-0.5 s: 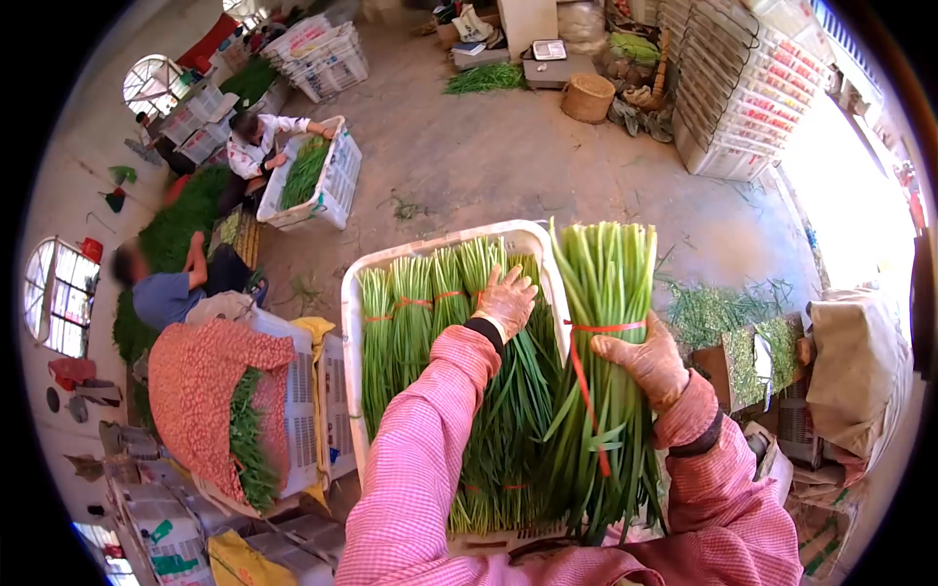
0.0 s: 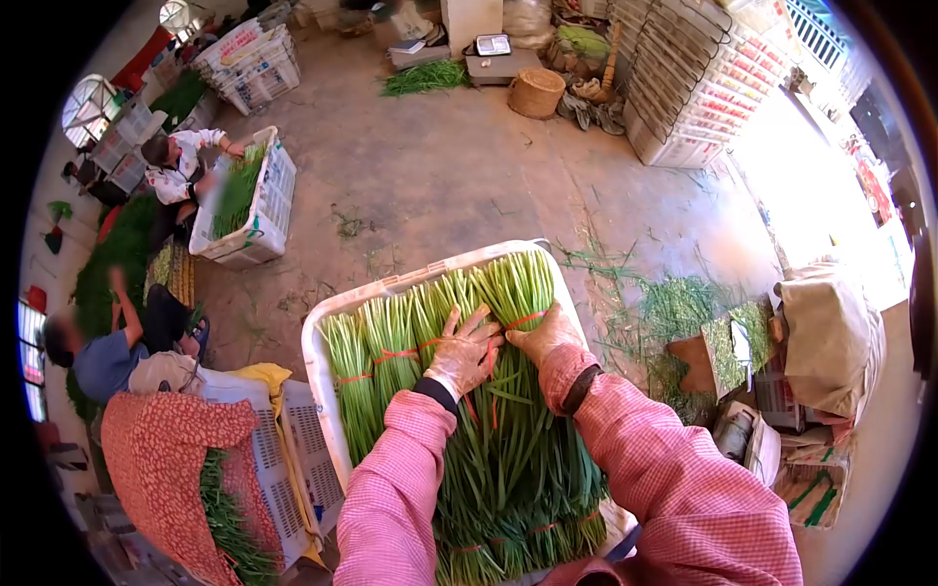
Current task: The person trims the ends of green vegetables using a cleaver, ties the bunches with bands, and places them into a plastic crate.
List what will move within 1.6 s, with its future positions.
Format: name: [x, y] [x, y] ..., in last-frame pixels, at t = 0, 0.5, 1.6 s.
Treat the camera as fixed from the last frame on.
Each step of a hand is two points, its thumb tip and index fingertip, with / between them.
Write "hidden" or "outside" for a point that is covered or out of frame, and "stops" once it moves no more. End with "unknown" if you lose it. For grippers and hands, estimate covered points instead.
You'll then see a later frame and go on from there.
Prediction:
left hand: [491, 351]/[499, 338] [546, 378]/[523, 343] [521, 378]/[475, 363]
right hand: [509, 334]/[550, 305] [510, 327]/[527, 297] [516, 353]/[539, 312]

